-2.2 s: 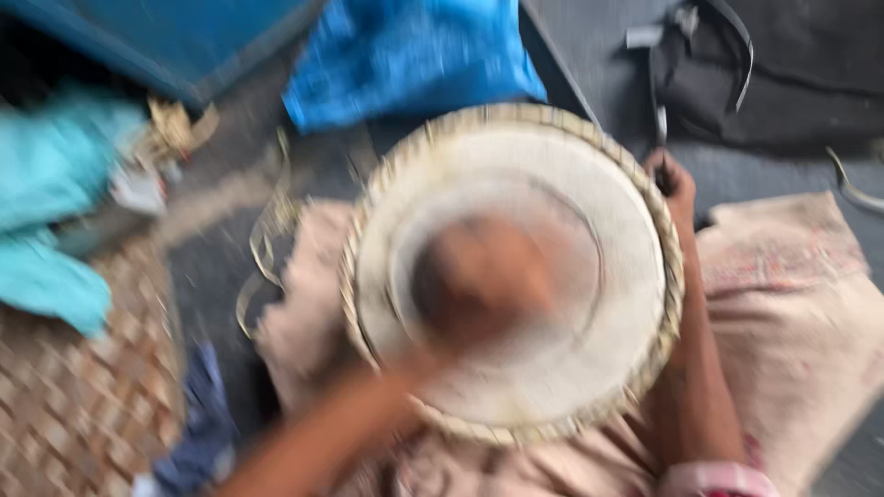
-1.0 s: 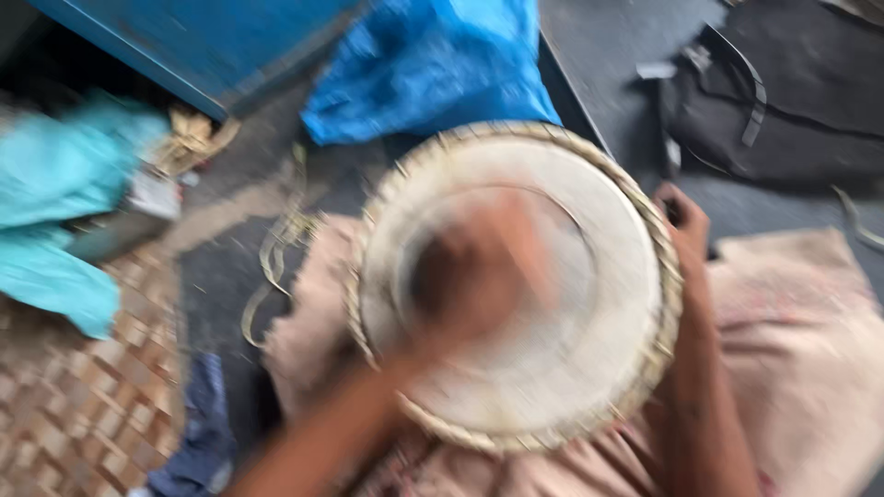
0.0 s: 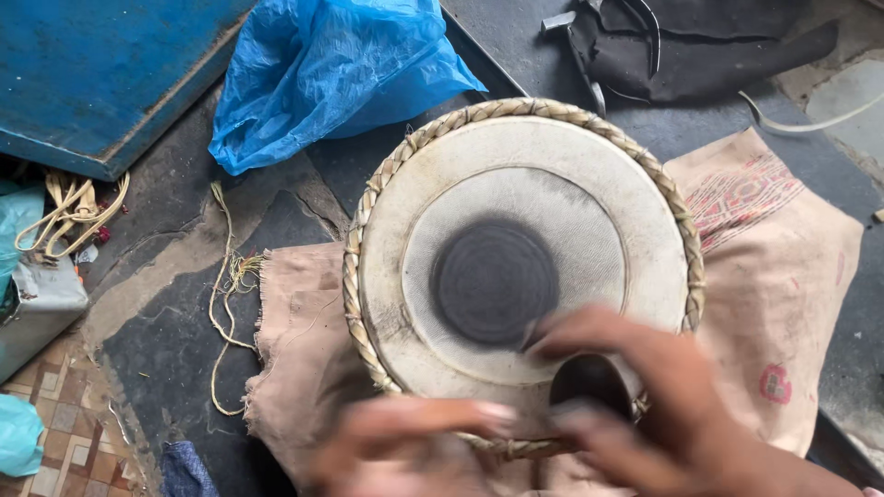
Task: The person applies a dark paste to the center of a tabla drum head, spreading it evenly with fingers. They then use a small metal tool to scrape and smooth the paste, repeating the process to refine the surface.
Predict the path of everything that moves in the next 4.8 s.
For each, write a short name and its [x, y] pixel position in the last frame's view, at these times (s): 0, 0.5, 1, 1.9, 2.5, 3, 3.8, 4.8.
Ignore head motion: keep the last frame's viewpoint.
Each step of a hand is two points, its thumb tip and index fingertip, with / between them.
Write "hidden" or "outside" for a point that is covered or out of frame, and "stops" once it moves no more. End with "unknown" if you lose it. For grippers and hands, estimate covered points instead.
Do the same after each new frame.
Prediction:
tabla drum with braided rim: [522, 276] [532, 262] [540, 261] [549, 266] [539, 315] [537, 316] [527, 319] [530, 315]
smooth black polishing stone: [590, 392] [684, 371] [700, 372] [609, 486] stops
left hand: [447, 446]/[421, 416] [456, 403]/[403, 363] [379, 281]/[329, 242] [434, 198]/[406, 154] [401, 254]/[381, 200] [398, 257]/[376, 203] [388, 262]/[365, 205] [443, 273]/[373, 211]
right hand: [598, 369]/[590, 316] [645, 312]/[712, 283] [655, 328]/[708, 298] [663, 473]/[630, 427] [684, 456]/[650, 408] [667, 462]/[632, 400] [679, 486]/[654, 413] outside/[690, 407]

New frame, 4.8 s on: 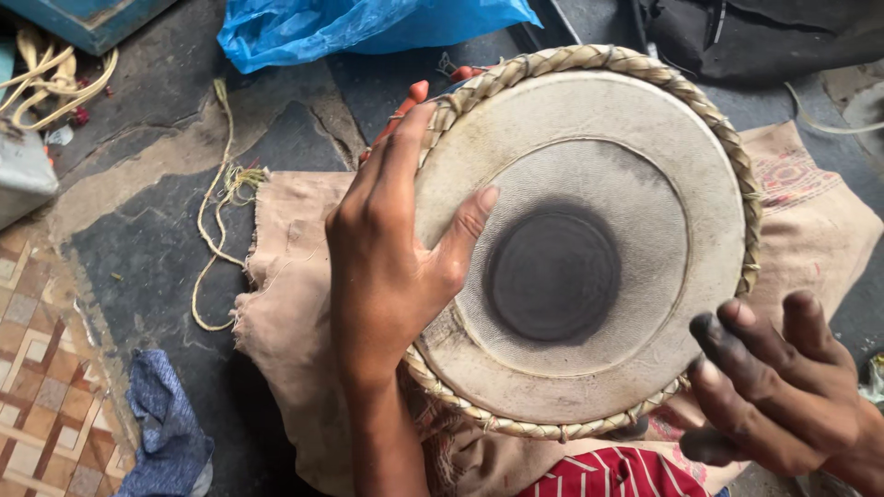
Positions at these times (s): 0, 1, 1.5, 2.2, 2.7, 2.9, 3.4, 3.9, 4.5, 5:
tabla drum with braided rim: [575, 242] [564, 249] [557, 257] [560, 250] [564, 244] [560, 250] [553, 247] [550, 249] [550, 243] [546, 241]
left hand: [487, 187]/[426, 102] [494, 189]/[418, 100] [489, 213]/[419, 108] [483, 209]/[419, 102] [475, 186]/[421, 103] [461, 208]/[435, 119] [453, 238]/[456, 183] [449, 258]/[450, 189] [443, 268]/[447, 194] [447, 268]/[447, 198]
right hand: [689, 451]/[698, 365] [655, 438]/[634, 356] [645, 451]/[620, 363] [671, 433]/[656, 385] [553, 422]/[507, 339] [546, 418]/[497, 327] [562, 421]/[566, 285] [550, 368]/[563, 253] [588, 381]/[578, 337] [626, 344]/[611, 310]

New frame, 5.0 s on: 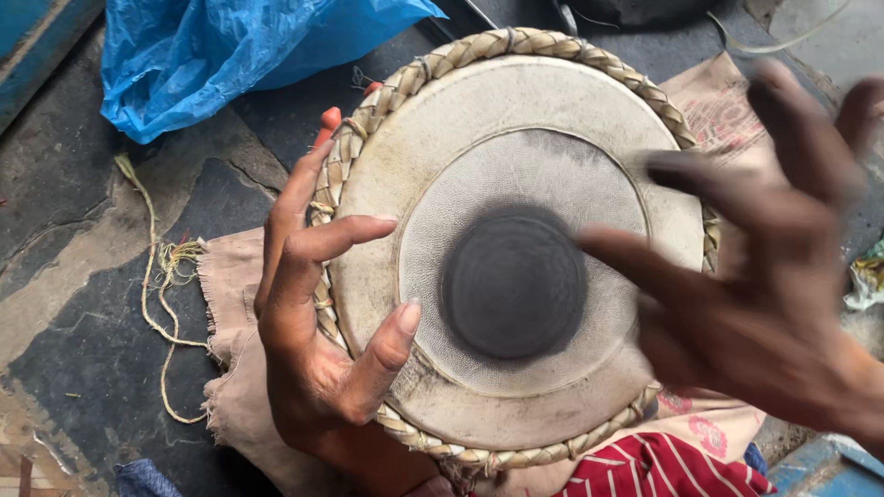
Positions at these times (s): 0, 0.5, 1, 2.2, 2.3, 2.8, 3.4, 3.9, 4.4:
tabla drum with braided rim: [514, 248] [513, 255] [512, 265] [504, 258] [504, 238] [505, 265] [465, 260] [463, 250] [469, 247]
left hand: [408, 312]/[383, 232] [379, 272]/[355, 216] [354, 264]/[320, 206] [403, 270]/[323, 217] [401, 257]/[308, 199] [429, 316]/[337, 291] [377, 316]/[303, 289] [379, 305]/[318, 285] [385, 314]/[337, 298]
right hand: [638, 324]/[611, 293] [615, 441]/[599, 394] [607, 428]/[582, 400] outside [465, 261]/[460, 235] outside [617, 433]/[614, 419] [620, 39]/[647, 15] outside

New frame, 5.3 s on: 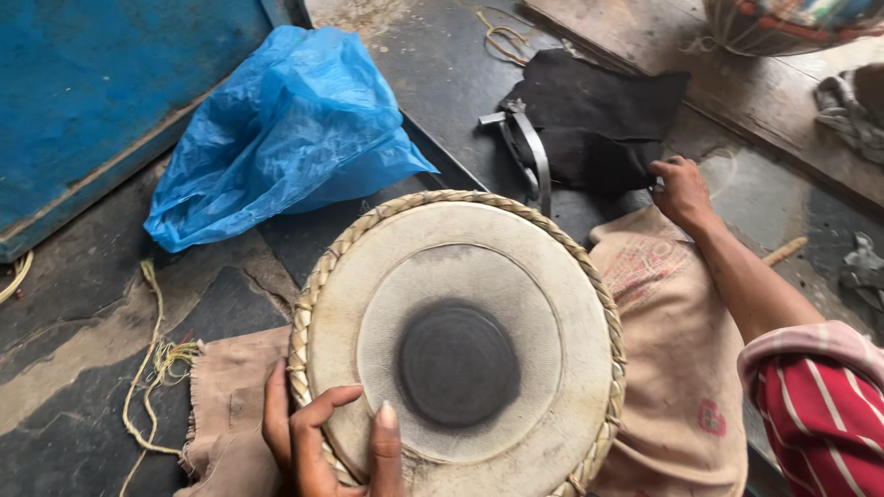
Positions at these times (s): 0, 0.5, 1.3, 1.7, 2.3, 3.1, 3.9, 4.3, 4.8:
tabla drum with braided rim: [457, 353] [467, 359] [468, 352] [470, 348] [473, 345] [475, 344] stops
left hand: [383, 410]/[350, 395] [401, 406]/[380, 389] [400, 393]/[377, 380] [407, 391]/[382, 380] [411, 392]/[386, 377] [412, 393]/[388, 378] [416, 394]/[386, 379] stops
right hand: [655, 183]/[645, 158] [605, 169]/[624, 156] [585, 211]/[578, 195] [567, 207]/[552, 178] [564, 204]/[549, 177] [573, 193]/[568, 166] [597, 178]/[587, 159] [601, 200]/[579, 180] [626, 166]/[621, 144]

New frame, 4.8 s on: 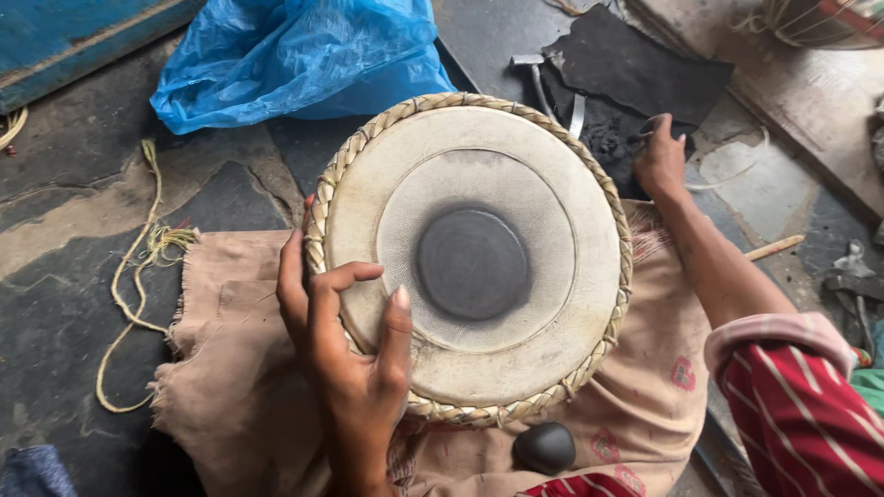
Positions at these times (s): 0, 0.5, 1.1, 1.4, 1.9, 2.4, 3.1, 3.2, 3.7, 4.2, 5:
tabla drum with braided rim: [468, 260] [469, 258] [473, 256] [468, 260] [468, 259] [474, 259] [460, 225] [463, 230] [469, 249] [476, 250] [473, 263]
left hand: [401, 299]/[375, 279] [403, 294]/[383, 277] [400, 293]/[378, 274] [398, 301]/[366, 276] [396, 301]/[363, 277] [350, 205]/[279, 157] [395, 225]/[373, 153] [393, 232]/[373, 168] [392, 236]/[379, 177] [393, 237]/[382, 185] [397, 249]/[391, 200]
right hand: [635, 141]/[636, 118] [614, 147]/[609, 126] [644, 135]/[640, 120] [649, 127]/[666, 112] [639, 131]/[656, 105] [664, 153]/[668, 135] [495, 390]/[482, 362] [497, 383]/[488, 359] [541, 394]/[537, 356] [531, 357]/[522, 337] [561, 355]/[542, 334]

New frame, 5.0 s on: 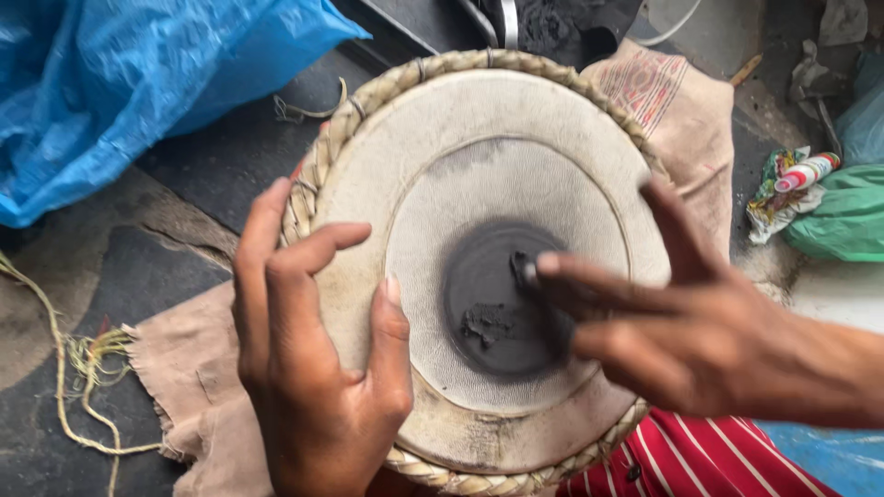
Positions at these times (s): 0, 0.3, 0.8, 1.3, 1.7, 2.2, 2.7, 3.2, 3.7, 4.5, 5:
left hand: [383, 290]/[351, 238] [384, 287]/[353, 230] [385, 284]/[351, 230] [388, 285]/[356, 231] [389, 282]/[358, 224] [394, 278]/[355, 219] [397, 285]/[359, 228] [397, 284]/[358, 229] [408, 283]/[366, 220] [407, 286]/[364, 224] [408, 288]/[376, 237]
right hand: [606, 320]/[584, 311] [610, 300]/[589, 277] [613, 294]/[581, 280] [621, 287]/[582, 234] [625, 310]/[598, 283] [599, 346]/[581, 341] [651, 345]/[623, 344] [618, 346]/[603, 333] [592, 312]/[610, 318] [623, 354]/[572, 306] [600, 303]/[556, 292]

